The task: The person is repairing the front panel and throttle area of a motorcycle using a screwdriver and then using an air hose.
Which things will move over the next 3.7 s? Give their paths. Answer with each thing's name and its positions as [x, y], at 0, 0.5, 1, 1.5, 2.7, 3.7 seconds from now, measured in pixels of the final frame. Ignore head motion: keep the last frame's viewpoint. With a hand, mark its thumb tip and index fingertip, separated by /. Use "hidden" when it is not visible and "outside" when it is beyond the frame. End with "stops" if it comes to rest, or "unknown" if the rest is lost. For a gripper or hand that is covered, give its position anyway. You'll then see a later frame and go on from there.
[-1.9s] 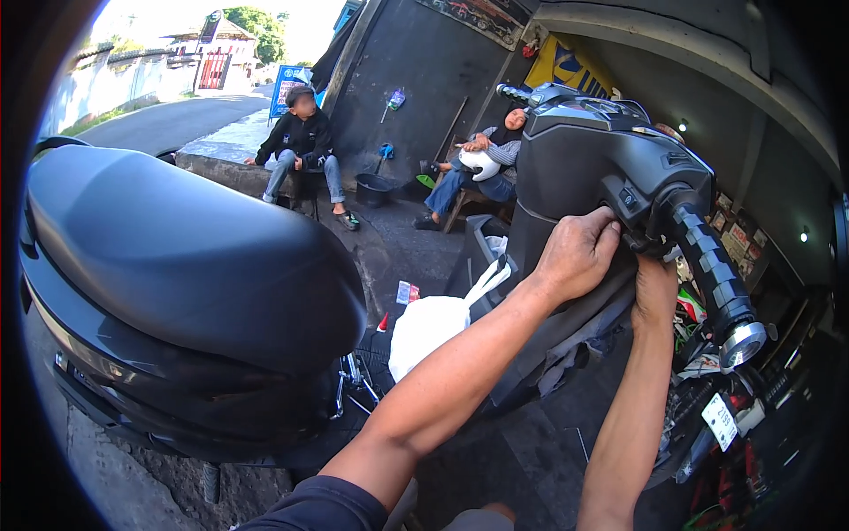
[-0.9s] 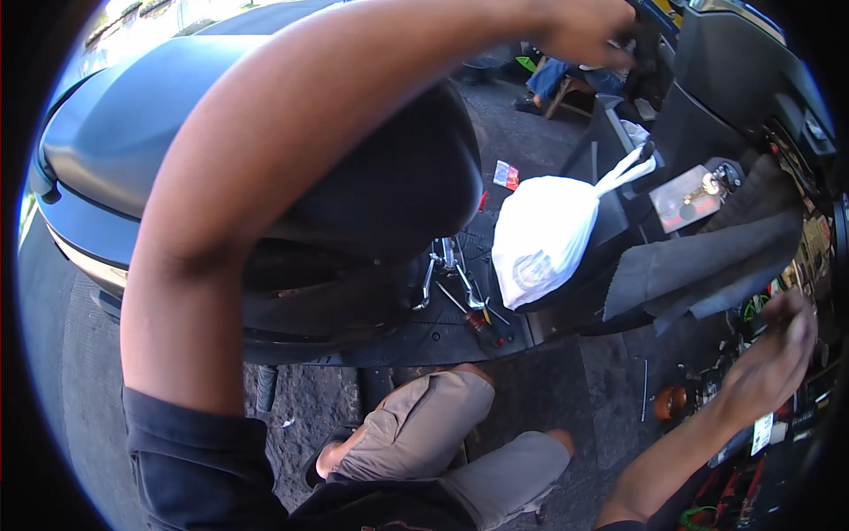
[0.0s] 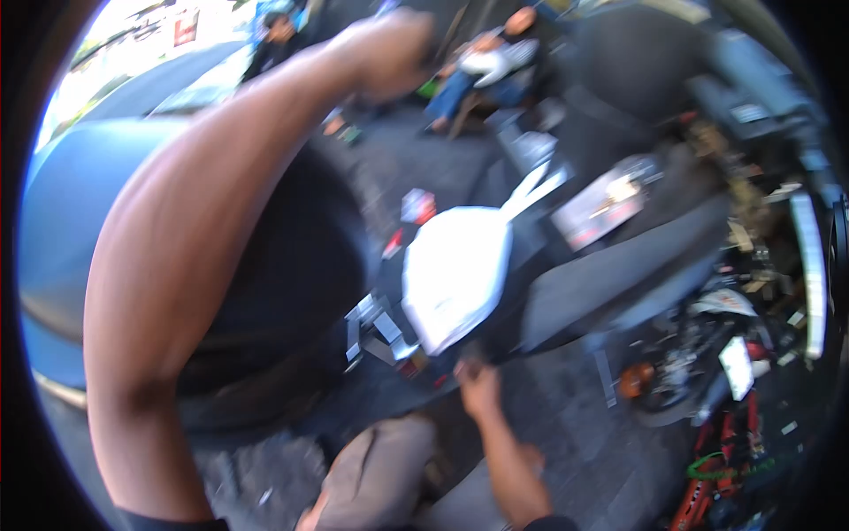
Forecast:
black scooter handlebar with speedometer: [677, 60] [677, 60] [670, 38] [684, 39] [363, 262] [616, 59]
left hand: [426, 66]/[411, 64] [393, 103]/[380, 96] [379, 125]/[370, 121] [357, 127]/[339, 129] outside [645, 90]/[608, 112]

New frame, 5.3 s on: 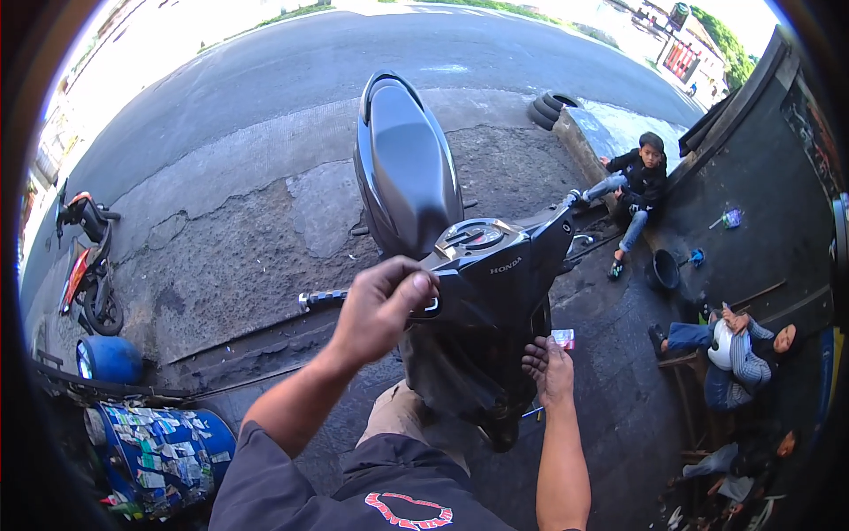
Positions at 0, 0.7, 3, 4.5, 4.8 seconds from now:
black scooter handlebar with speedometer: [484, 263] [484, 285] [482, 267] stops
left hand: [424, 278]/[435, 284] [505, 227]/[497, 240] [464, 447]/[458, 438] [280, 232]/[278, 237] [388, 193]/[387, 194]
right hand: [552, 337]/[537, 340] [547, 329]/[532, 320] [675, 451]/[670, 448] [238, 309]/[241, 306] [349, 310]/[350, 310]

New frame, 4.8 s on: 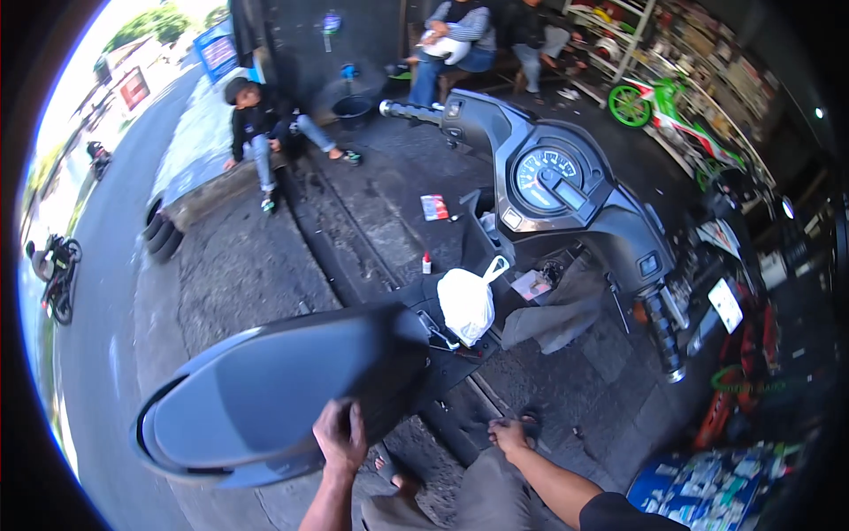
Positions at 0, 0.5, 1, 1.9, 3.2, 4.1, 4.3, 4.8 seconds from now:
left hand: [354, 404]/[354, 406] [361, 261]/[361, 263] [358, 262]/[364, 271] [358, 270]/[359, 270] [494, 515]/[491, 508] [581, 313]/[578, 319] [576, 250]/[574, 255] [684, 140]/[681, 143]
right hand: [491, 424]/[489, 422] [459, 428]/[457, 424] [454, 407]/[459, 407] [460, 338]/[471, 339] [516, 522]/[518, 521] [718, 384]/[714, 387] [741, 339]/[734, 342] [752, 314]/[746, 314]

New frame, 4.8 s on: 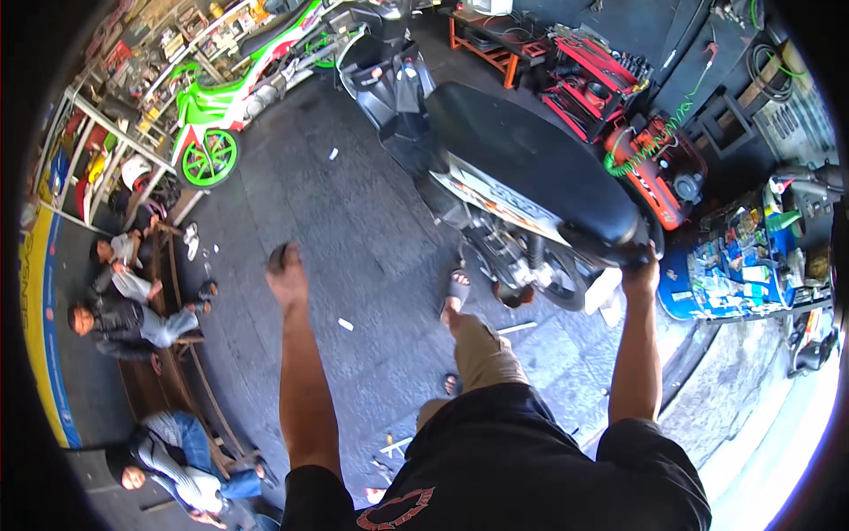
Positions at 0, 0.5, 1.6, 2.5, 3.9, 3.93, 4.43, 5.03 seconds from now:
left hand: [291, 248]/[297, 255] [310, 55]/[293, 48] [296, 61]/[286, 58] [308, 49]/[298, 51] [330, 14]/[314, 30] [325, 12]/[309, 28] [328, 7]/[308, 25] [351, 15]/[332, 22]
right hand: [655, 246]/[643, 244] [660, 266]/[645, 271] [657, 271]/[641, 274] [656, 265]/[641, 269] [683, 257]/[671, 271] [681, 254]/[669, 267] [670, 246]/[672, 245] [689, 314]/[682, 325]

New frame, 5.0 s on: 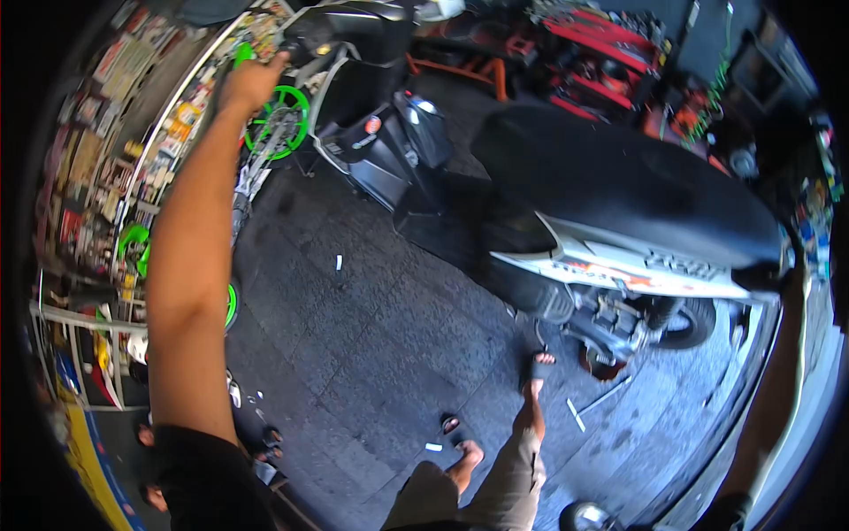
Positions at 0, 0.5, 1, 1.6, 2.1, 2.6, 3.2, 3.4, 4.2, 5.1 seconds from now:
left hand: [291, 55]/[265, 79] [284, 58]/[262, 83] [283, 62]/[259, 85] [265, 66]/[255, 64] [255, 70]/[257, 56] [248, 70]/[256, 54] [251, 70]/[257, 52] [252, 73]/[256, 56] [266, 83]/[252, 93] [256, 97]/[247, 98]
right hand: [796, 288]/[788, 299] [798, 237]/[782, 253] [794, 241]/[780, 258] [788, 244]/[787, 254] [785, 257]/[788, 240] [782, 259]/[787, 240] [786, 255]/[786, 243] [787, 250]/[785, 242] [794, 238]/[780, 259] [793, 242]/[782, 263]

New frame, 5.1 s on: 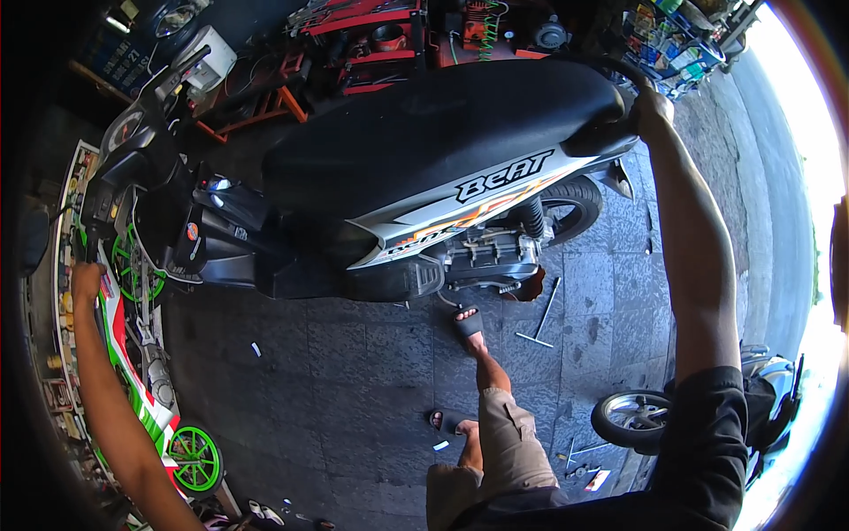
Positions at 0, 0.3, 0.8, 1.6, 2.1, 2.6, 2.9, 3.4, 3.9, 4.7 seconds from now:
air gun with green coiled hose: [491, 29] [491, 29] [491, 29] [491, 29] [491, 29] [491, 29] [491, 29] outside outside [504, 86]
left hand: [101, 267]/[96, 271] [101, 275]/[98, 280] [106, 292]/[101, 300] [134, 263]/[101, 276] [598, 78]/[583, 82] [609, 113]/[587, 111] [608, 128]/[591, 135] [628, 170]/[626, 183] [510, 0]/[491, 14] [518, 54]/[523, 55]
right hand: [642, 76]/[641, 101] [638, 79]/[640, 109] [635, 89]/[641, 118] [631, 93]/[633, 120] [628, 153]/[617, 164] [671, 156]/[667, 156] [578, 24]/[582, 32] outside outside [463, 76]/[464, 72]

